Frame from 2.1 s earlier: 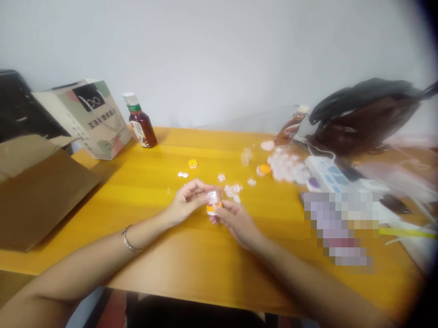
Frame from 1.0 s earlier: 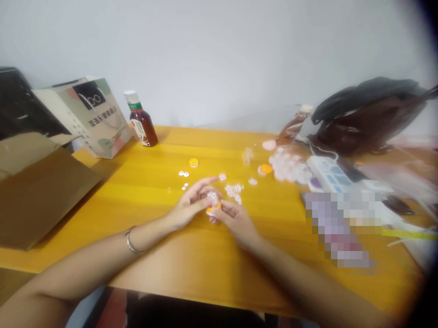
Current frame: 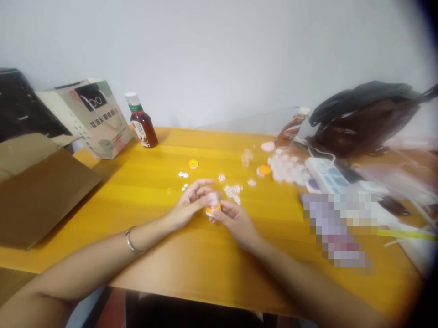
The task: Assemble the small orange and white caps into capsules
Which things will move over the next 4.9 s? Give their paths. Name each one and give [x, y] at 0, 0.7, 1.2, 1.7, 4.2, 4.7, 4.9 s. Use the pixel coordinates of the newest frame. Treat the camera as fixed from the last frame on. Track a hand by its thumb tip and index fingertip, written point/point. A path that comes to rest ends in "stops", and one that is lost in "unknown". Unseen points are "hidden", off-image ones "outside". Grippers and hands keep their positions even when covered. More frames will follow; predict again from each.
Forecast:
assembled orange and white capsule: [214, 204] [215, 202] [213, 202] [215, 201] hidden [306, 176] [304, 187]
left hand: [207, 194]/[214, 182] [211, 197]/[213, 189] [210, 199]/[215, 192] [214, 203]/[218, 198] unknown
right hand: [211, 211]/[209, 213] [211, 209]/[211, 209] [212, 210]/[210, 210] [222, 202]/[214, 211] unknown

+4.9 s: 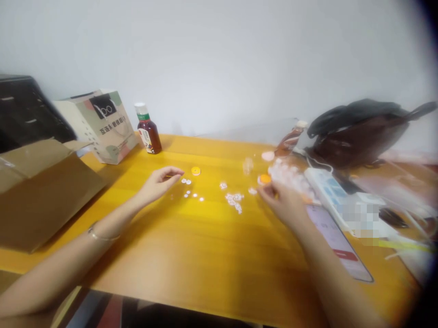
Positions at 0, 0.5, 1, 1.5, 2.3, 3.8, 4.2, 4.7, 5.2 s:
orange cap with centre hole: [196, 170] [196, 170] [196, 170] [196, 170] [196, 171] [211, 216] stops
orange cap: [265, 179] [265, 179] [265, 179] [265, 179] [265, 179] [247, 177] stops
small white washer: [183, 181] [184, 180] [183, 180] [212, 217] [212, 218] hidden hidden hidden hidden
left hand: [181, 177]/[183, 175] [184, 183]/[187, 178] [183, 179]/[183, 180] [212, 218]/[213, 216] [198, 173]/[196, 170] [209, 222]/[215, 212] [201, 223]/[212, 204] [173, 194]/[174, 195] [192, 196]/[190, 197]
right hand: [259, 188]/[266, 195] [221, 217]/[231, 227] [223, 217]/[232, 225] [227, 210]/[236, 218] [229, 208]/[240, 216] [251, 181]/[249, 179] [228, 201]/[225, 201] [219, 213]/[217, 217] [215, 212]/[213, 214]

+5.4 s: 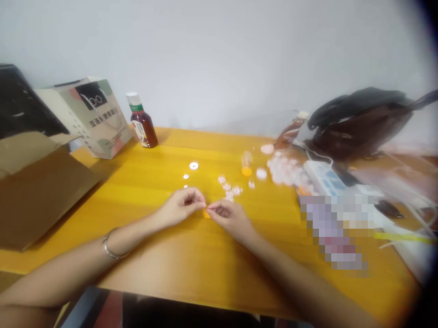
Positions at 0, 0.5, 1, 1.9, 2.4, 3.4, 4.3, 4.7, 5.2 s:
tiny white gear: [183, 190] [183, 190] [183, 190] [183, 190] [183, 190] [183, 190] [183, 191] [189, 197] [198, 205]
left hand: [205, 205]/[202, 206] [205, 211]/[205, 208] [206, 214]/[209, 210] [207, 212]/[208, 212] [208, 212]/[210, 211] [203, 216]/[212, 210] [185, 190]/[182, 185] [185, 190]/[185, 192] [203, 213]/[207, 211]
right hand: [208, 211]/[206, 212] [207, 211]/[208, 213] [210, 209]/[210, 212] [212, 218]/[210, 203] [212, 216]/[210, 206] [214, 212]/[209, 212] [213, 215]/[212, 204] [213, 214]/[211, 207] [211, 219]/[208, 210]

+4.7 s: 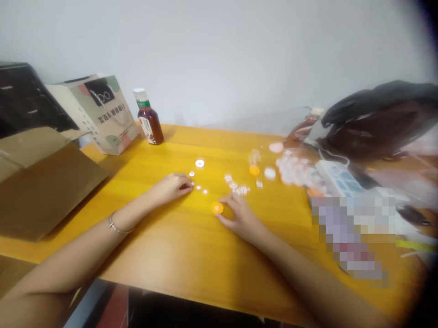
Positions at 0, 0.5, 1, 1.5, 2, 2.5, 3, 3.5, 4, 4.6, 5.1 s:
tiny white gear: [195, 195] [204, 203] [213, 213] [214, 213] [215, 210] [216, 210] hidden hidden hidden hidden hidden
tiny white gear: [192, 184] [192, 184] [192, 184] [192, 184] [192, 184] [192, 184] hidden hidden hidden [214, 215] [214, 215]
left hand: [191, 188]/[191, 189] [209, 211]/[214, 210] [211, 211]/[212, 212] [209, 215]/[214, 213] [192, 185]/[194, 182] [192, 184]/[192, 187] [209, 215]/[212, 214] [210, 219]/[214, 216] [212, 219]/[214, 217] [213, 212]/[217, 211] [214, 211]/[217, 211]

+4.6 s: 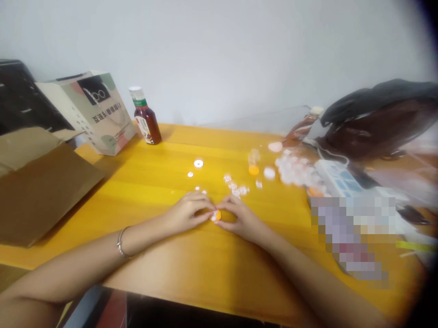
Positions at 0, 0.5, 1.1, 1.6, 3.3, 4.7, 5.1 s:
white round cap: [270, 173] [270, 173] [270, 173] [270, 173] [270, 173] [206, 196] [208, 197]
tiny white gear: [214, 218] [213, 217] [215, 213] [214, 213] [215, 220] [217, 212] [217, 209]
white disc with centre hole: [198, 163] [198, 163] [198, 163] [200, 163] [205, 170] stops
left hand: [212, 214]/[216, 212] [214, 213]/[217, 212] [195, 178]/[197, 177] [200, 166]/[204, 163] [262, 176]/[268, 174] [203, 199]/[209, 189] [206, 202]/[212, 192]
right hand: [217, 221]/[213, 212] [216, 220]/[213, 211] [215, 217]/[213, 203] [216, 218]/[214, 202] [219, 227]/[215, 210] [217, 217]/[215, 203] [217, 214]/[217, 203]

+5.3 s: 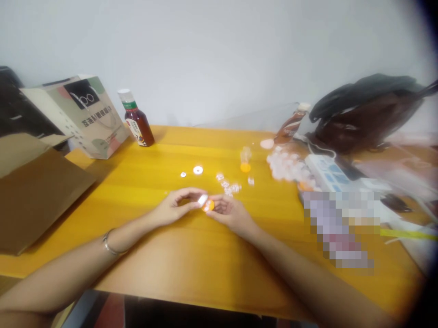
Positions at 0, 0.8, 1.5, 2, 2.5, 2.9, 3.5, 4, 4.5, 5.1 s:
white round cap: [203, 200] [204, 208] [204, 210] [205, 211] [205, 212] [205, 217] [208, 227] stops
small white ribbed piece: hidden hidden [235, 188] [235, 188] [235, 188] [235, 188] [233, 181] [216, 197] stops
small white ribbed piece: [220, 177] [220, 177] [220, 177] [220, 177] [220, 177] [220, 177] [220, 177] [220, 177] [218, 179] [203, 194]
left hand: [199, 205]/[205, 194] [202, 213]/[208, 200] [202, 218]/[207, 205] [202, 218]/[209, 208] [205, 218]/[212, 206] [203, 223]/[213, 213] [207, 237]/[217, 221] [219, 178]/[225, 177] [219, 184]/[219, 179] [205, 195]/[206, 188]
right hand: [208, 213]/[209, 202] [205, 216]/[207, 204] [206, 218]/[207, 206] [206, 217]/[206, 206] [208, 212]/[212, 203] [239, 187]/[237, 183] [234, 184]/[237, 187] [217, 198]/[222, 200] [214, 201]/[220, 202] [216, 199]/[218, 199]

